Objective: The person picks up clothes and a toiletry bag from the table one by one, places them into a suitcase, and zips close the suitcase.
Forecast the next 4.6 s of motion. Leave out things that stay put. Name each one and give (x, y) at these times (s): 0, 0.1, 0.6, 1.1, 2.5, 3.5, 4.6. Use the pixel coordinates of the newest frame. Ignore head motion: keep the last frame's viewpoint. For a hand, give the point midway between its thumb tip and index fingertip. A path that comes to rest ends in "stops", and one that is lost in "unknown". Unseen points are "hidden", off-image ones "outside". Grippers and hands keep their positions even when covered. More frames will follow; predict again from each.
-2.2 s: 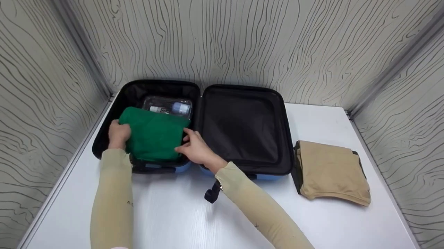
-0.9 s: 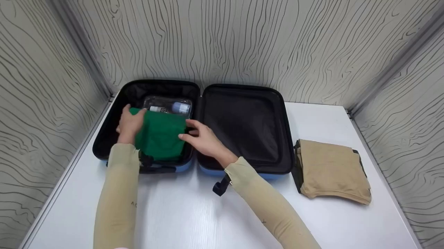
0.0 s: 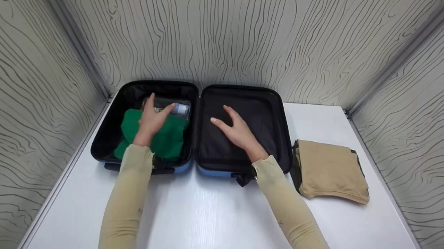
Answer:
left hand: (168, 104) (171, 104) (187, 104) (208, 109) (246, 121) (275, 134) (299, 132)
right hand: (225, 118) (229, 117) (250, 115) (267, 116) (299, 128) (323, 140) (347, 145)

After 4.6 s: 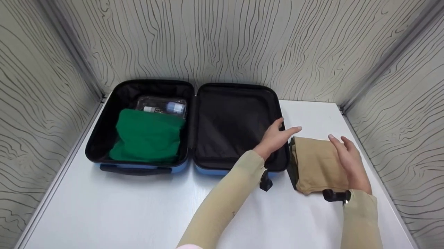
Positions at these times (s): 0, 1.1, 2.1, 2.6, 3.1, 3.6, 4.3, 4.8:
folded tan garment: (323, 166) (323, 166) (323, 166) (323, 166) (323, 166) (323, 166) (333, 153) (335, 144)
left hand: (296, 129) (321, 163) (307, 192) (309, 194) (308, 186) (311, 179) (317, 170) (320, 159)
right hand: (342, 141) (355, 157) unknown

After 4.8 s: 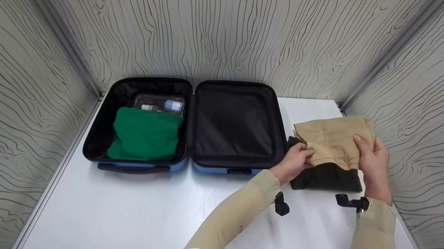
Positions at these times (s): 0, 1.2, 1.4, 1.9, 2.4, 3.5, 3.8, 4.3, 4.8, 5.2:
folded tan garment: (333, 142) (320, 128) (316, 126) (303, 120) (282, 115) (245, 101) (234, 101) (211, 104) (184, 100) (163, 106)
left hand: (319, 157) (297, 132) (292, 125) (278, 115) (261, 108) (227, 93) (216, 94) (192, 98) (164, 94) (141, 100)
right hand: (361, 141) (351, 127) (347, 125) (332, 125) (311, 124) (276, 106) (265, 106) (245, 107) (218, 106) (198, 115)

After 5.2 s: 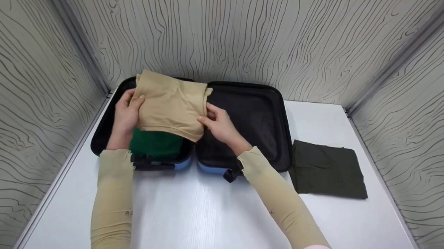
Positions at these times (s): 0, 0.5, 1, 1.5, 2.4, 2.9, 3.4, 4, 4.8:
folded tan garment: (171, 105) (157, 117) (149, 128) (153, 129) (149, 130) stops
left hand: (150, 98) (134, 113) (125, 127) (136, 134) (152, 115) (167, 113) (187, 113) (205, 116) (229, 124)
right hand: (205, 115) (190, 125) (181, 138) (179, 151) (195, 128) (214, 120) (235, 118) (253, 119) (282, 123)

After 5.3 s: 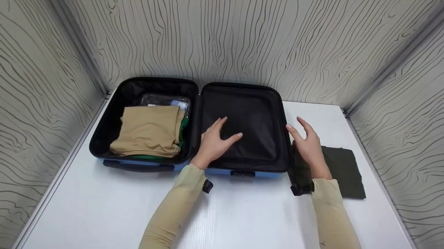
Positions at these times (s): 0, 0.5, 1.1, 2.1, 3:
left hand: (238, 132) (252, 136) (271, 136) (287, 122) (314, 144)
right hand: (299, 128) (316, 131) (333, 135) (349, 142) (349, 153)

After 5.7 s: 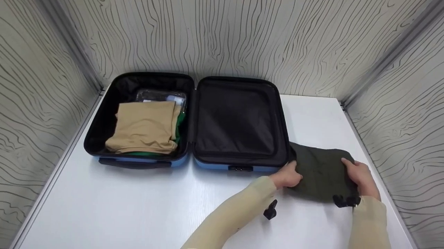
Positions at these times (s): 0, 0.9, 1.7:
folded dark olive garment: (321, 172) (333, 156) hidden
left hand: (304, 174) (321, 150) unknown
right hand: (353, 165) (354, 147) unknown

